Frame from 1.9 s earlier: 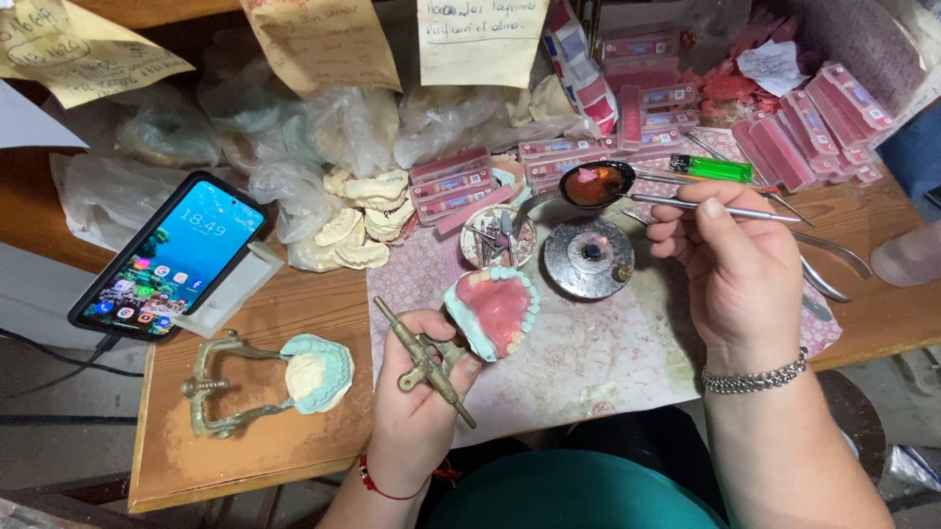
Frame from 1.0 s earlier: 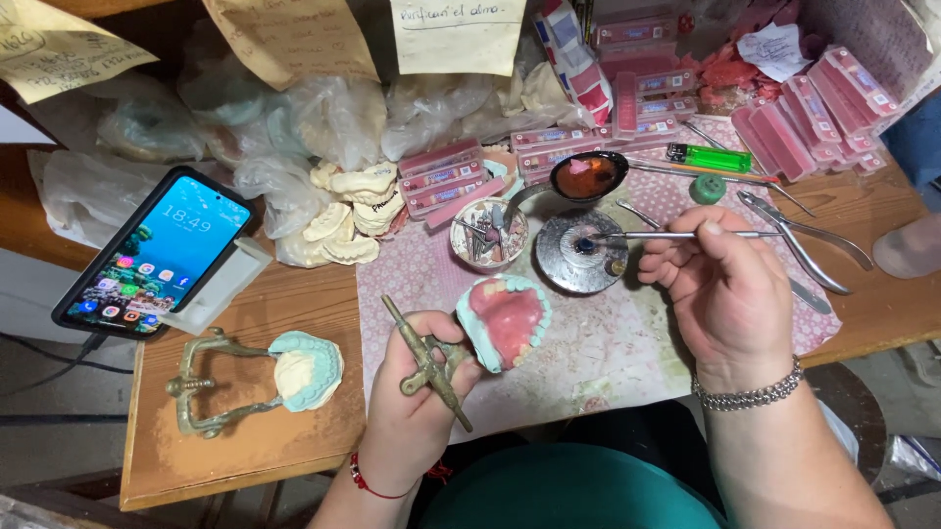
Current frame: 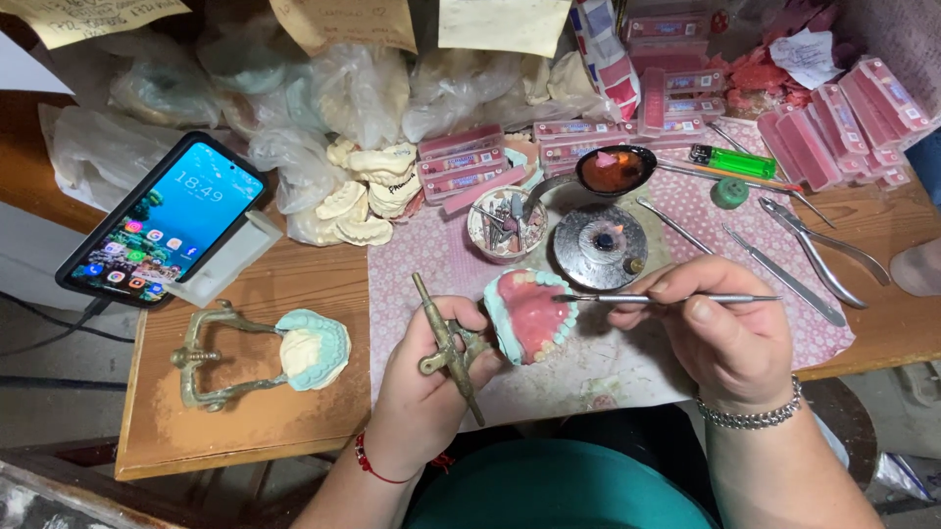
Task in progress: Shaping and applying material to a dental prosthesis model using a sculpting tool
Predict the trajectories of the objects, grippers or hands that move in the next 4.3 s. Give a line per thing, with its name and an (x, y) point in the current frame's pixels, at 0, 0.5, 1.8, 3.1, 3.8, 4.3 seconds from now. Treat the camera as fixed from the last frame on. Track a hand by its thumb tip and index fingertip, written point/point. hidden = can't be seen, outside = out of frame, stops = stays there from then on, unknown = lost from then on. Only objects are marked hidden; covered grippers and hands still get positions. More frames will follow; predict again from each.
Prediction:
pink wax denture model on brass articulator arm: (509, 325) (510, 325) (498, 320) (496, 305) stops
metal wax sculpting spatula: (665, 298) (660, 309) (729, 234) (656, 340) (649, 357) (627, 385)
left hand: (498, 358)/(480, 326) (497, 359)/(477, 329) (503, 364)/(464, 348) (502, 389)/(456, 340) stops
right hand: (690, 309)/(660, 294) (681, 321)/(650, 310) (741, 233)/(715, 218) (680, 360)/(645, 337) (664, 371)/(634, 358) (639, 414)/(615, 390)

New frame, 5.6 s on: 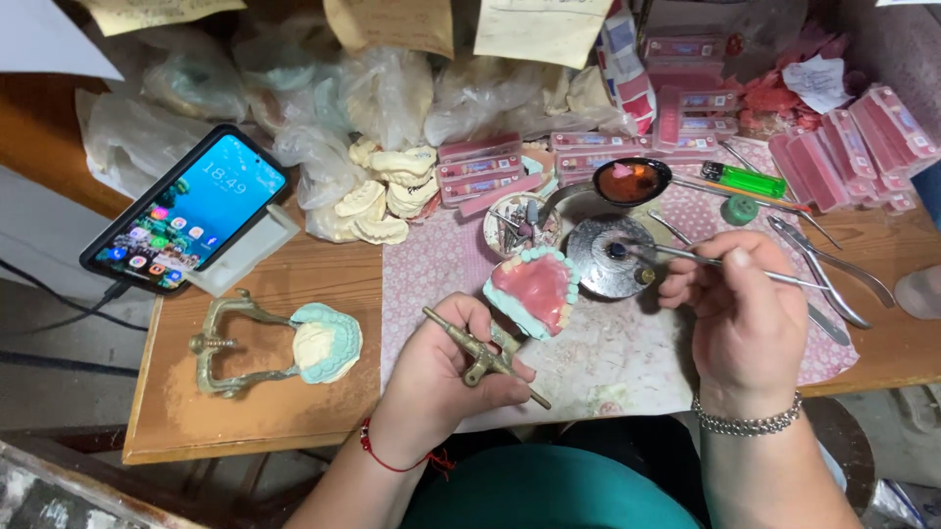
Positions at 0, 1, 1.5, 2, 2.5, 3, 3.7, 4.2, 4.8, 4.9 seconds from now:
metal wax sculpting spatula: (718, 263) (726, 263) (723, 265) (723, 265) (724, 264) (674, 358) (651, 356) (656, 357) stops
left hand: (527, 392)/(483, 343) (523, 378)/(479, 336) (522, 375)/(483, 336) (524, 377)/(485, 337) (524, 378)/(484, 336) (523, 383)/(486, 341) (522, 383)/(484, 341) (525, 377)/(483, 341) stops
right hand: (730, 254)/(706, 253) (733, 252)/(709, 252) (735, 252)/(709, 250) (726, 259)/(708, 250) (728, 258)/(710, 251) (683, 373)/(643, 352) (658, 375)/(623, 348) (660, 373)/(627, 349) (670, 375)/(635, 356) (671, 374)/(636, 355)

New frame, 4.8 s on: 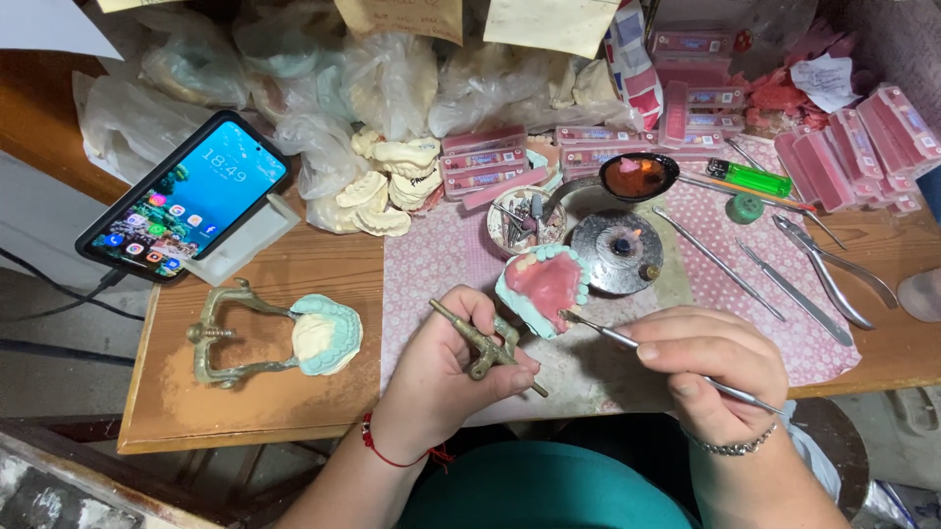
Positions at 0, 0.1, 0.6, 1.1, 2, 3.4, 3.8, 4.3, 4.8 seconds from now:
pink wax denture model on brass articulator arm: (526, 306) (527, 305) (522, 304) (521, 306) (518, 305) (527, 320) (527, 320) (528, 323) (530, 327)
left hand: (526, 372)/(484, 337) (526, 372)/(485, 336) (526, 371)/(481, 334) (524, 378)/(483, 334) (520, 384)/(475, 336) (477, 383)/(480, 343) (470, 385)/(480, 342) (468, 387)/(480, 343) (466, 393)/(481, 345)
right hand: (678, 376)/(641, 357) (679, 375)/(642, 356) (693, 384)/(652, 362) (670, 387)/(633, 356) (683, 396)/(651, 374) (696, 376)/(670, 357) (685, 378)/(661, 361) (684, 366)/(663, 355) (691, 366)/(668, 355)

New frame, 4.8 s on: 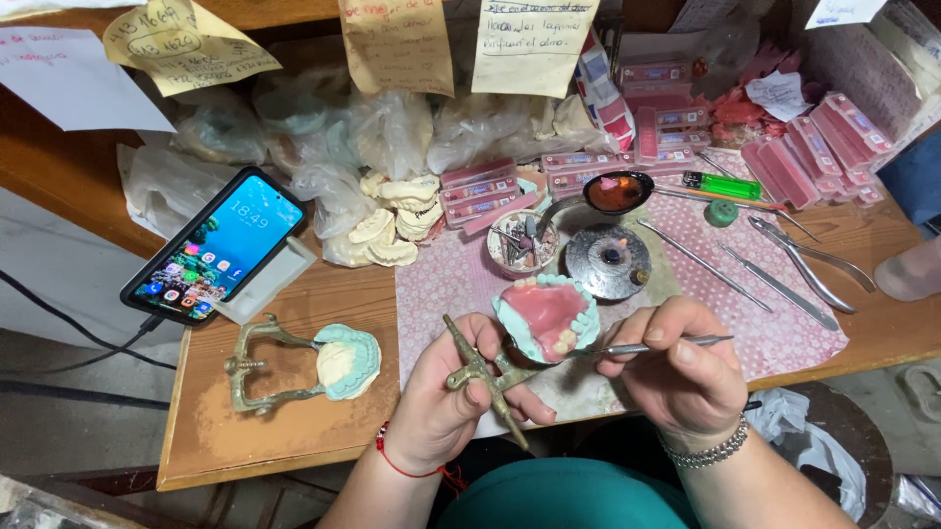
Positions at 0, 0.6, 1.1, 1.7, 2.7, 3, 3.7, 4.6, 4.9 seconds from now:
pink wax denture model on brass articulator arm: (531, 334) (528, 329) (524, 322) (525, 323) (530, 321) (508, 307) stops
metal wax sculpting spatula: (647, 347) (643, 384) (656, 399) (651, 387) (684, 381) (698, 275) (692, 275) (636, 357) (630, 355)
left hand: (480, 395)/(489, 356) (500, 396)/(493, 356) (505, 393)/(489, 356) (519, 395)/(491, 358) (531, 389)/(496, 354) (468, 368)/(483, 332) (421, 346)/(471, 333) (429, 343)/(478, 333) (431, 343)/(476, 335)
right hand: (675, 354)/(655, 346) (659, 403)/(633, 377) (662, 416)/(634, 389) (655, 399)/(625, 370) (690, 385)/(657, 369) (705, 269)/(683, 262) (691, 260)/(679, 266) (639, 364)/(614, 350) (626, 363)/(601, 345)

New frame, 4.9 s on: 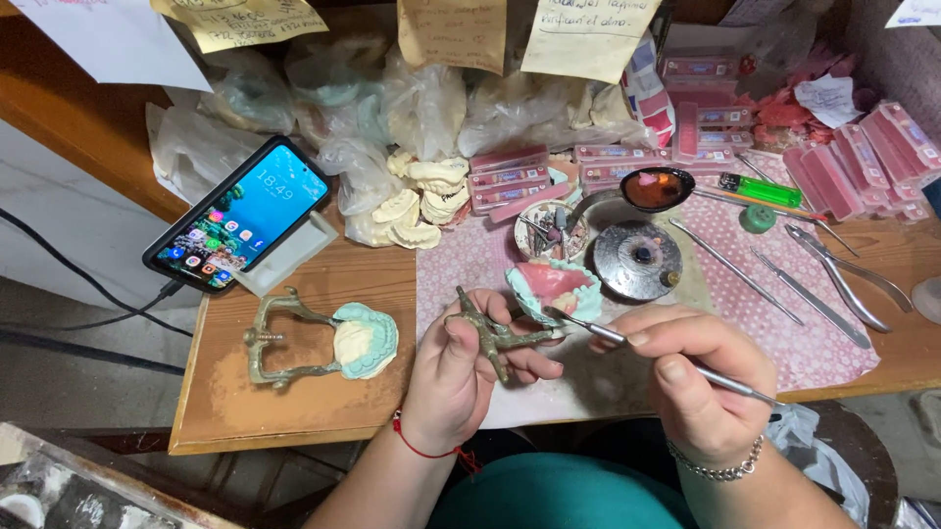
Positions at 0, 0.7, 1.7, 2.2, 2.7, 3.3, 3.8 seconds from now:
pink wax denture model on brass articulator arm: (537, 304) (536, 303) (544, 299) (560, 332) (542, 338) (523, 336) (534, 335)
metal wax sculpting spatula: (666, 357) (679, 357) (770, 247) (786, 316) (735, 295) stops
long thin metal carver: (737, 272) (737, 272) (737, 272) (737, 272) (737, 272) (736, 272) (751, 305)
left hand: (459, 328)/(502, 324) (455, 328)/(501, 318) (496, 324)/(513, 315) (531, 352)/(528, 330) (506, 339)/(500, 312) (487, 342)/(465, 315) (557, 396)/(511, 322)
right hand: (665, 365)/(637, 345) (685, 362)/(660, 348) (757, 236)/(747, 228) (762, 299)/(755, 271) (756, 286)/(754, 277) (777, 296)/(762, 263) (692, 318)/(695, 317)

